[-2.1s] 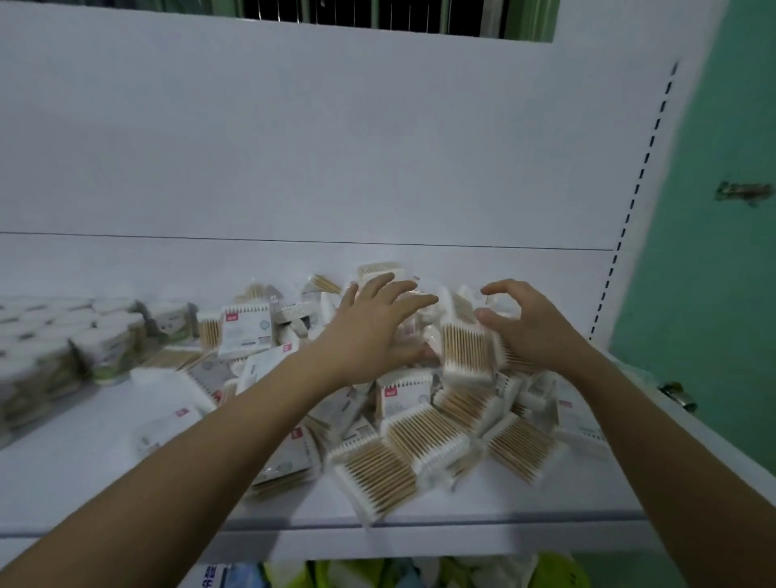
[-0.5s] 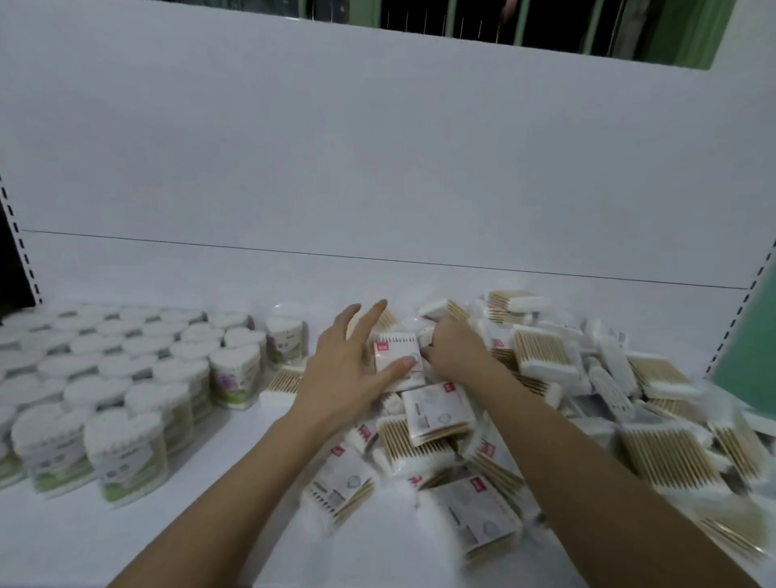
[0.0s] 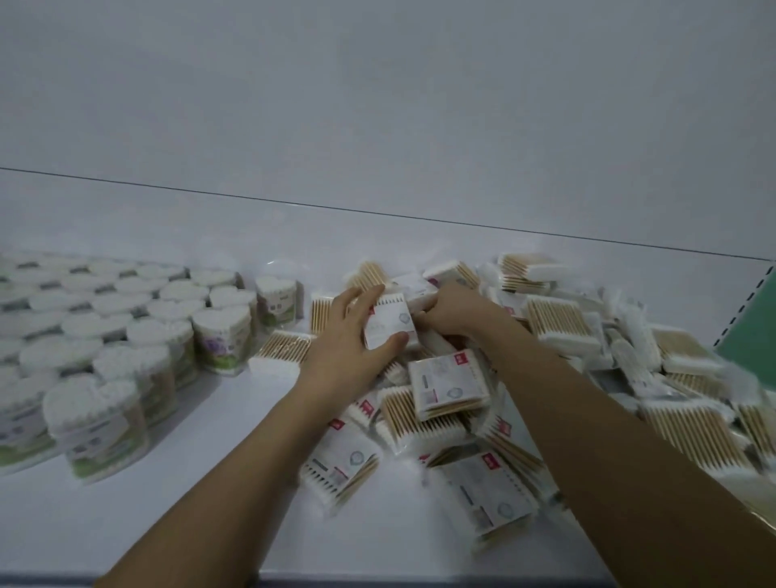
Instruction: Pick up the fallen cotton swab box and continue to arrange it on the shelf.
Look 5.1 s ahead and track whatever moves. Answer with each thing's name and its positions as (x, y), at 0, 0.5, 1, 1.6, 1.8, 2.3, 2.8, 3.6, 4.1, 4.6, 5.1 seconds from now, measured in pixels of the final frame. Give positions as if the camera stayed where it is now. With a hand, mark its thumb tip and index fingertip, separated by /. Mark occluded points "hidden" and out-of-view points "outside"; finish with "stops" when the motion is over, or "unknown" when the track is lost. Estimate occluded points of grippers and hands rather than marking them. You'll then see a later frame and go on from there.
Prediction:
heart-shaped cotton swab box: hidden (371, 277) (356, 245) (189, 301) (194, 331) (222, 353) (219, 361) (218, 353) stops
heart-shaped cotton swab box: (276, 299) (276, 299) (276, 299) (276, 299) (276, 299) (276, 299) (276, 299) (286, 299) (272, 295) (258, 291) (258, 291)
square cotton swab pack with red logo: (390, 323) (386, 326) (380, 342) stops
left hand: (403, 331)/(383, 281) (411, 338)/(377, 290) (369, 281)/(353, 201) (207, 318)/(187, 261) (200, 352)/(164, 282) (208, 370)/(230, 313) (263, 335)/(253, 271) (286, 282)/(289, 273) (276, 267)/(270, 246) (365, 282)/(370, 280) (430, 303)/(416, 277)
right hand: (409, 313)/(420, 315) (383, 274)/(401, 279) (379, 212)/(383, 242) (224, 330)/(215, 327) (229, 334)/(233, 318) (251, 377)/(248, 382) (251, 402)/(249, 418) (246, 392)/(251, 399) (254, 390)/(257, 400) (387, 310)/(378, 325) (461, 344)/(441, 350)

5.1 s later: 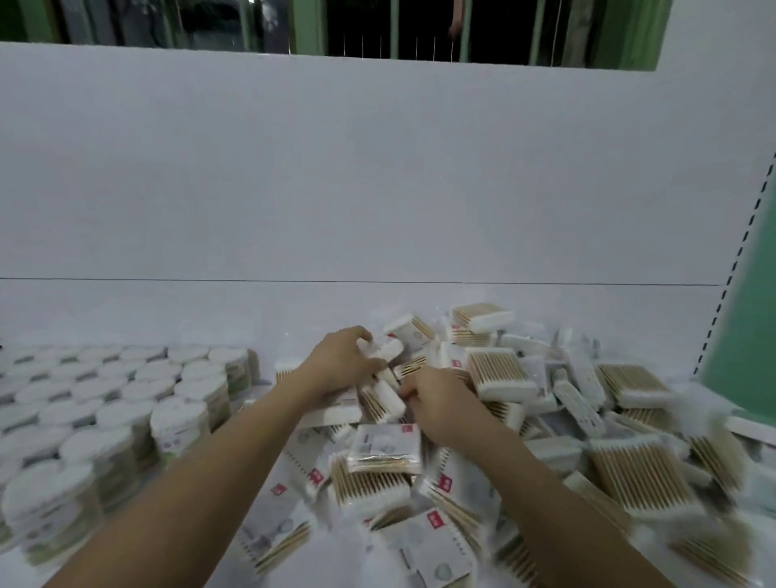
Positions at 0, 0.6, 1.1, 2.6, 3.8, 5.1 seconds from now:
heart-shaped cotton swab box: hidden hidden hidden hidden (192, 397) (179, 416)
square cotton swab pack with red logo: (332, 409) (332, 409) (332, 409) (332, 409) hidden (297, 432)
left hand: (385, 360)/(373, 336) (359, 348)/(374, 344) (336, 354)/(355, 355) (336, 379)/(327, 367) (185, 402)/(166, 369) (324, 481)/(292, 425)
right hand: (411, 398)/(395, 405) (415, 397)/(397, 403) (419, 399)/(399, 400) (414, 403)/(391, 406) (232, 425)/(221, 414) (372, 466)/(348, 470)

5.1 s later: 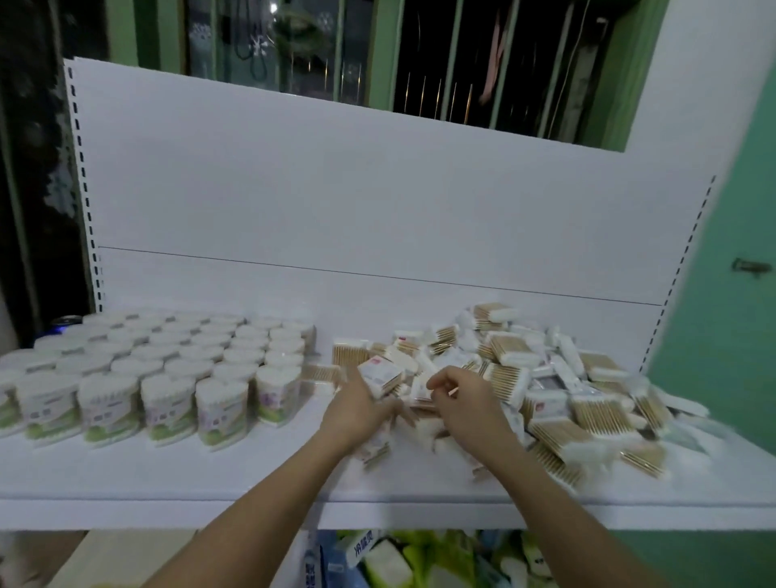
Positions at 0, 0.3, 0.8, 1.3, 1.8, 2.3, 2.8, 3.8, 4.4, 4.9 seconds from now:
square cotton swab pack with red logo: (381, 375) (384, 341) (372, 337) (401, 334) (401, 334) (401, 334) (401, 334) hidden hidden hidden
square cotton swab pack with red logo: hidden hidden hidden hidden hidden hidden (566, 330) (421, 325) (330, 283) (346, 322)
left hand: (406, 403)/(374, 371) (373, 354)/(365, 329) (358, 356)/(349, 331) (408, 352)/(368, 328) (481, 330)/(477, 312) (538, 350)/(521, 329) (563, 308)/(565, 326) (419, 334)/(406, 322) (318, 281)/(318, 271) (340, 320)/(345, 304)
right hand: (442, 392)/(427, 393) (482, 373)/(469, 375) (495, 384)/(483, 384) (440, 358)/(435, 360) (503, 328)/(498, 333) (611, 373)/(604, 374) (674, 373)/(669, 369) (435, 327)/(431, 309) (362, 284)/(353, 289) (367, 351)/(359, 342)

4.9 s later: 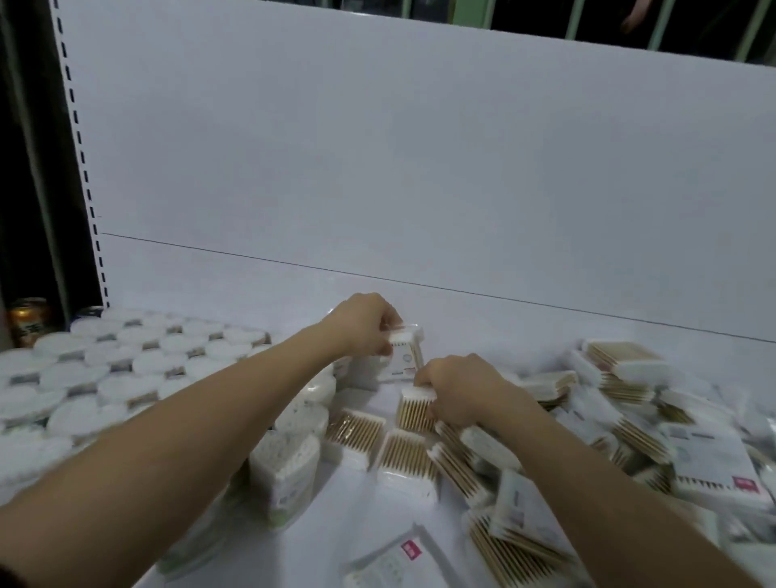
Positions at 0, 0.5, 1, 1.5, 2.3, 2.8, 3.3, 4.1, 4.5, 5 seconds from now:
square cotton swab pack with red logo: (398, 354) (417, 380) (431, 379) (425, 380) (425, 380) hidden hidden hidden hidden hidden
left hand: (389, 350)/(398, 326) (403, 362)/(418, 355) (411, 356)/(427, 346) (454, 328)/(455, 332) outside outside outside outside outside outside/(635, 467)
right hand: (425, 401)/(414, 383) (449, 408)/(437, 377) (451, 410)/(445, 390) (446, 380)/(441, 358) outside outside outside outside outside outside

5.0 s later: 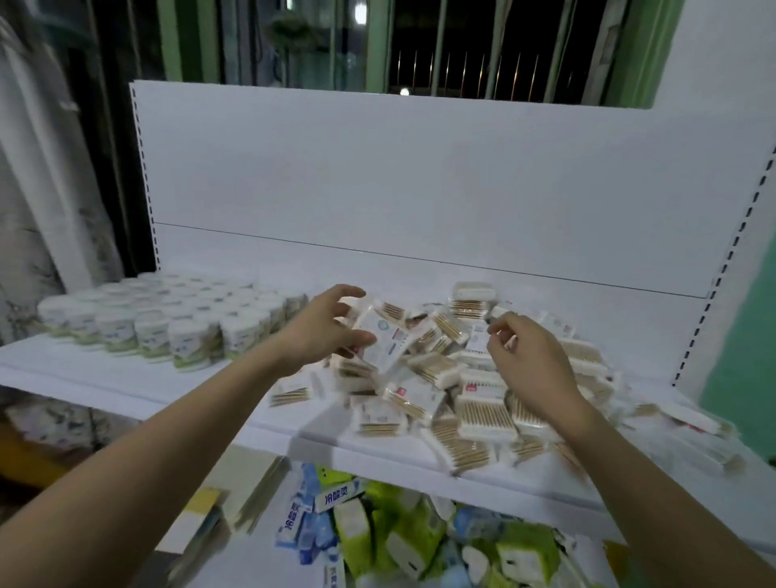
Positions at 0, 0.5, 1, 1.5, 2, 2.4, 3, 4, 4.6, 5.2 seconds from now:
square cotton swab pack with red logo: (380, 338) (299, 290) (328, 316) (329, 317) (321, 315) (321, 315) hidden hidden hidden hidden
square cotton swab pack with red logo: (292, 337) (292, 337) (292, 337) (292, 337) (292, 337) (313, 316) (348, 281) (321, 298) (337, 326) hidden
left hand: (373, 340)/(368, 300) (297, 281)/(305, 267) (333, 299)/(342, 295) (334, 305)/(343, 301) (306, 326)/(326, 316) (296, 349)/(306, 331) (322, 281)/(331, 268) (303, 286)/(301, 277) (329, 311)/(329, 303) (388, 302)/(376, 288)
right hand: (493, 335)/(488, 334) (378, 289)/(375, 288) (347, 290)/(346, 288) (352, 309)/(344, 309) (366, 288)/(365, 289) (388, 306)/(381, 306) (360, 291)/(366, 284) (362, 279)/(360, 265) (400, 300)/(395, 288) (425, 308)/(436, 324)

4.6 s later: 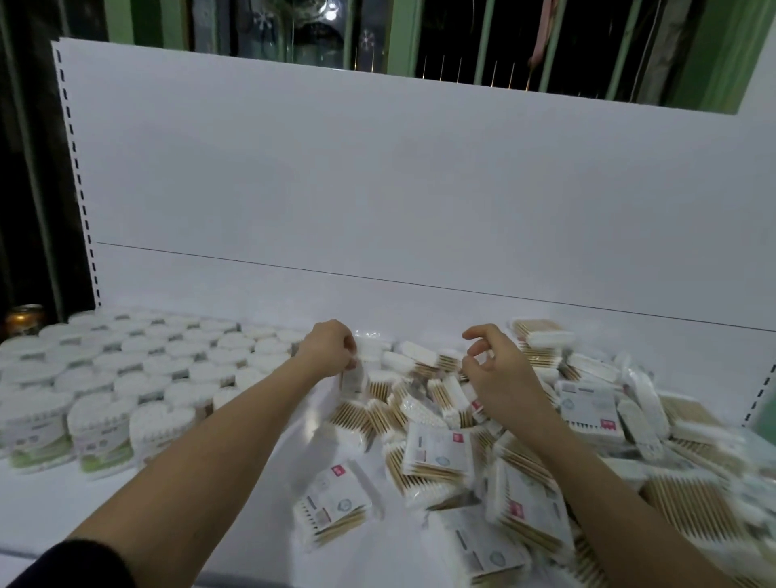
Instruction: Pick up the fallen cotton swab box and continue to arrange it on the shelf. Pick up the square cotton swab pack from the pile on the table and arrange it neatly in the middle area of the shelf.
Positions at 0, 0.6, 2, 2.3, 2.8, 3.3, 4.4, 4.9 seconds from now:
square cotton swab pack with red logo: hidden (496, 395) (529, 401) (510, 440) (343, 342) (327, 368) (361, 383) (359, 383)
left hand: (352, 361)/(349, 349) (444, 353)/(417, 330) (522, 379)/(499, 335) (486, 422)/(492, 378) (324, 348)/(318, 320) (315, 357)/(323, 344) (349, 376)/(347, 347) (359, 345)/(367, 326)
right hand: (468, 355)/(461, 338) (505, 366)/(524, 389) (546, 382)/(533, 353) (512, 402)/(486, 376) (398, 317)/(388, 324) (335, 405)/(353, 385) (355, 431)/(369, 407) (361, 374)/(363, 366)

